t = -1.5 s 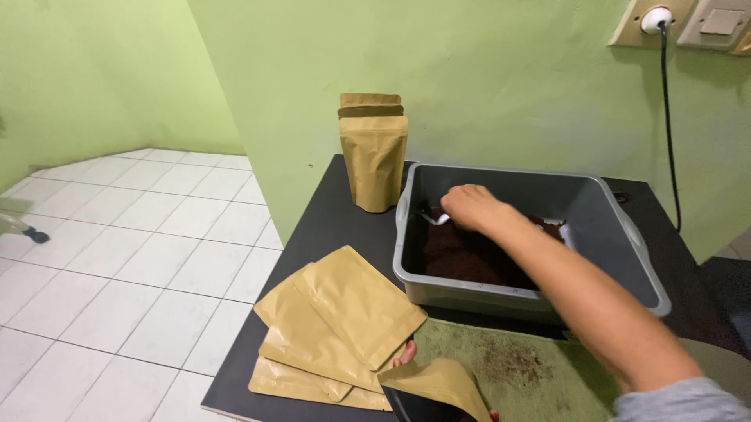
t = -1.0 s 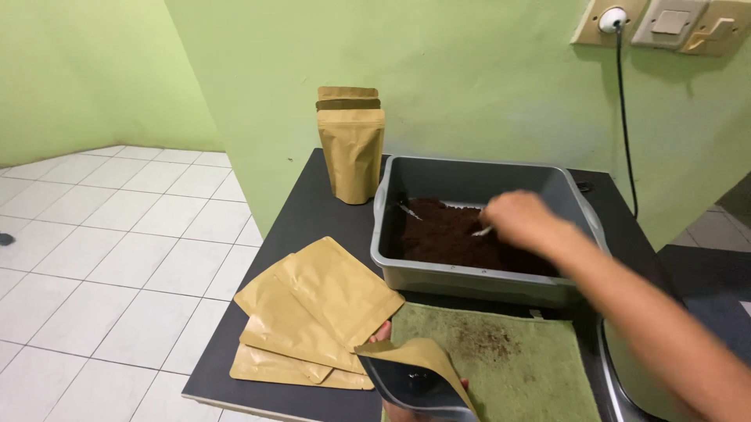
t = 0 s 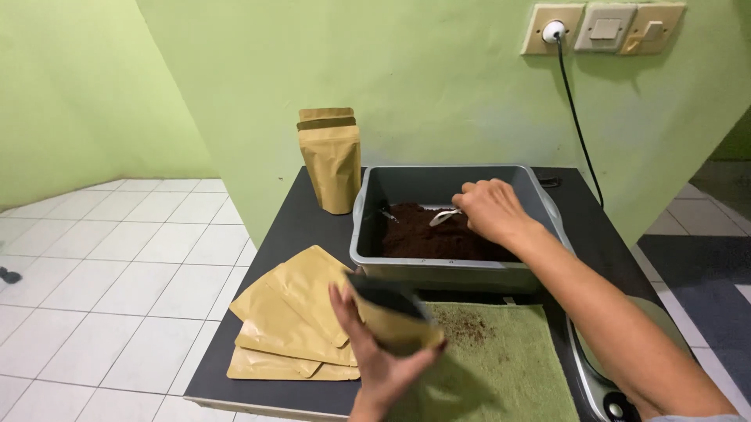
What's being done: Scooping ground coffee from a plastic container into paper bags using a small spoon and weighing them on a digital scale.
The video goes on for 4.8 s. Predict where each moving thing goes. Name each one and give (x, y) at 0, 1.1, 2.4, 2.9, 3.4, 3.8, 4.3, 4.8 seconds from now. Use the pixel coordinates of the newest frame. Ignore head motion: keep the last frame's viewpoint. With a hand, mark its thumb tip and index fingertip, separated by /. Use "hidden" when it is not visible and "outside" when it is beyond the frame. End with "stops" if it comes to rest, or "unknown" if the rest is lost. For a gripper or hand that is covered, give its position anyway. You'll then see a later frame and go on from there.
small white plastic spoon: (447, 215) (467, 227) (466, 202) (442, 223) (470, 196) (455, 226) (473, 203) (461, 188)
open brown paper pouch with foil lining: (395, 318) (397, 275) (422, 261) (419, 263) (402, 260) (404, 261) (408, 261) (412, 262)
left hand: (441, 341)/(332, 285) (422, 288)/(346, 256) (438, 277)/(372, 225) (436, 280)/(371, 237) (424, 274)/(355, 240) (425, 275)/(356, 240) (427, 277)/(360, 240) (430, 279)/(363, 241)
right hand: (484, 211)/(466, 210) (482, 227)/(482, 231) (486, 191)/(479, 198) (474, 203)/(457, 213) (497, 197)/(482, 194) (474, 220)/(460, 227) (494, 200)/(480, 203) (484, 181)/(473, 186)

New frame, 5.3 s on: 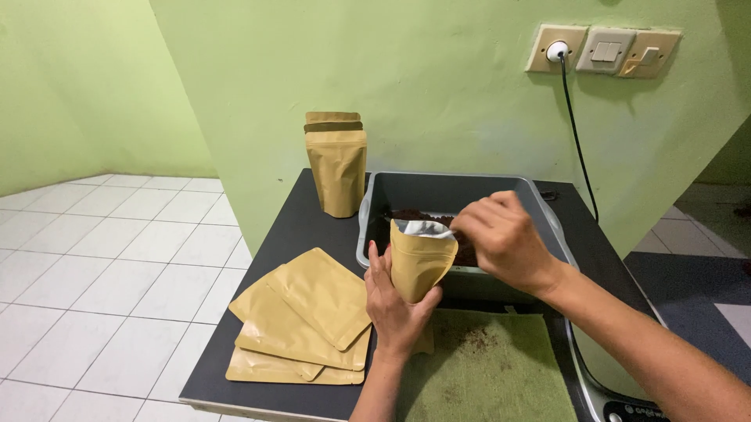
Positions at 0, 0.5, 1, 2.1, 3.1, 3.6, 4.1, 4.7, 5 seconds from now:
small white plastic spoon: (442, 234) (453, 217) (480, 194) (440, 223) (484, 202) (490, 228) (479, 235) (490, 198) (477, 201)
right hand: (470, 218)/(457, 227) (491, 209)/(481, 211) (510, 200)/(499, 200) (432, 229)/(453, 217) (494, 204)/(500, 200) (521, 231)/(504, 225) (503, 234)/(484, 237) (517, 196)/(502, 201) (499, 197)/(489, 205)

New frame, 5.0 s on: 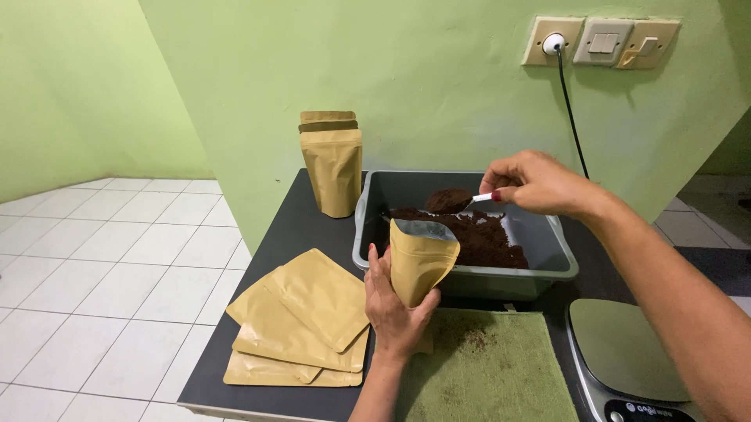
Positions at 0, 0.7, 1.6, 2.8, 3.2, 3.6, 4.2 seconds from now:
small white plastic spoon: (473, 199) (433, 236) (505, 238) (487, 204) (474, 203) (447, 223) (447, 225)
right hand: (496, 195)/(486, 203) (468, 224)/(453, 234) (534, 232)/(528, 235) (506, 202)/(499, 205) (498, 199)/(490, 203) (471, 214)/(461, 219) (477, 217)/(469, 219)

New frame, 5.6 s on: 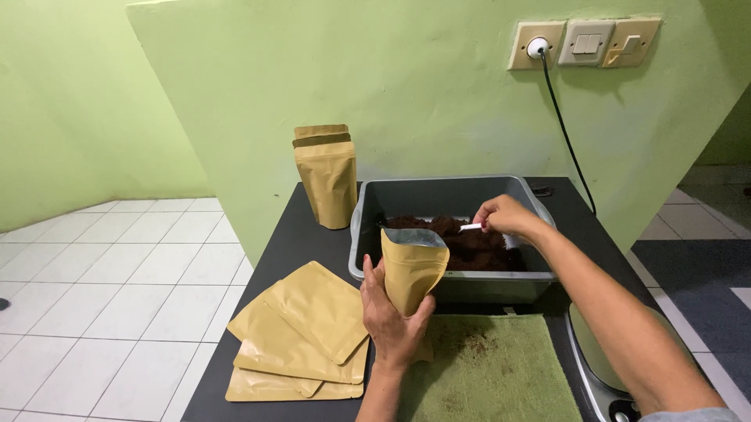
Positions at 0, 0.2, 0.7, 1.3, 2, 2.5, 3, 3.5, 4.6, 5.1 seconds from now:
small white plastic spoon: (467, 227) (473, 213) (475, 196) (440, 234) (469, 205) (464, 230) (464, 228) (471, 201) (441, 253) (473, 273)
open brown paper pouch with foil lining: (412, 275) (413, 276) (412, 275) (411, 277) (412, 276) (410, 274) (412, 275) (412, 276) (422, 279) (444, 312)
left hand: (429, 293)/(365, 259) (429, 293)/(365, 260) (426, 292)/(363, 260) (428, 293)/(363, 261) (430, 295)/(364, 258) (426, 292)/(363, 259) (428, 292)/(364, 260) (427, 293)/(364, 261) (437, 300)/(378, 266) (465, 340)/(393, 291)
right hand: (493, 225)/(476, 229) (503, 211)/(486, 215) (512, 190)/(495, 196) (471, 220)/(453, 228) (500, 208)/(491, 206) (483, 230)/(472, 230) (494, 226)/(476, 230) (509, 198)/(489, 203) (461, 240)/(452, 243) (523, 274)/(489, 264)

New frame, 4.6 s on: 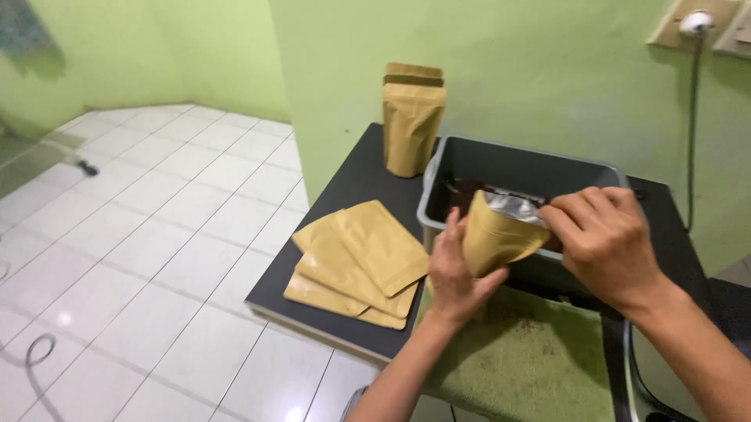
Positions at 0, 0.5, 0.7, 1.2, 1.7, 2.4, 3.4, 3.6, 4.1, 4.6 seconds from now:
small white plastic spoon: (529, 218) (549, 249) (557, 240) (572, 244) (563, 268) (593, 218) (560, 209) (558, 220) (545, 217) (583, 199)
open brown paper pouch with foil lining: (499, 239) (518, 274) (515, 280) (513, 282) (512, 281) (482, 290) (469, 302) (472, 301) (491, 286) (524, 256)
left hand: (506, 263)/(457, 215) (531, 305)/(471, 241) (527, 324)/(465, 252) (518, 340)/(458, 262) (518, 337)/(457, 266) (509, 327)/(444, 265) (502, 338)/(431, 270) (501, 335)/(430, 269) (505, 326)/(440, 263) (560, 274)/(477, 211)
right hand: (557, 210)/(546, 210) (608, 262)/(574, 243) (620, 258)/(589, 230) (621, 259)/(590, 236) (630, 257)/(592, 263) (648, 233)/(627, 225) (584, 211)/(572, 205) (582, 214)/(570, 216) (576, 219)/(548, 223) (621, 210)/(591, 205)

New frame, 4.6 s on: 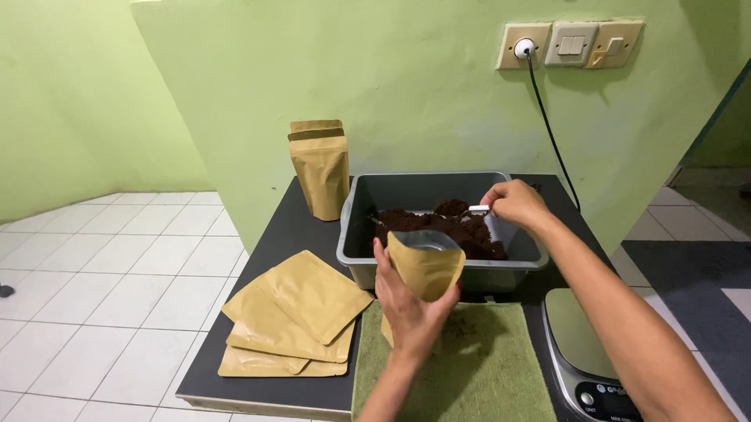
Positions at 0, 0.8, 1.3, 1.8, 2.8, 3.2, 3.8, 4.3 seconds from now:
small white plastic spoon: (472, 209) (463, 212) (440, 232) (471, 216) (480, 259) (472, 262) (464, 213) (422, 211)
open brown paper pouch with foil lining: (424, 273) (424, 263) (422, 266) (419, 280) (433, 310) (428, 321) (434, 330) (472, 343)
left hand: (457, 281)/(374, 242) (450, 269)/(377, 221) (449, 274)/(371, 224) (457, 301)/(365, 242) (396, 327)/(395, 321) (435, 373)/(372, 306) (444, 379)/(384, 328) (411, 340)/(409, 337)
right hand: (505, 211)/(482, 212) (492, 210)/(474, 210) (472, 219)/(451, 231) (504, 217)/(496, 214) (461, 333)/(454, 340) (487, 246)/(483, 240) (499, 212)/(482, 210) (443, 211)/(436, 208)

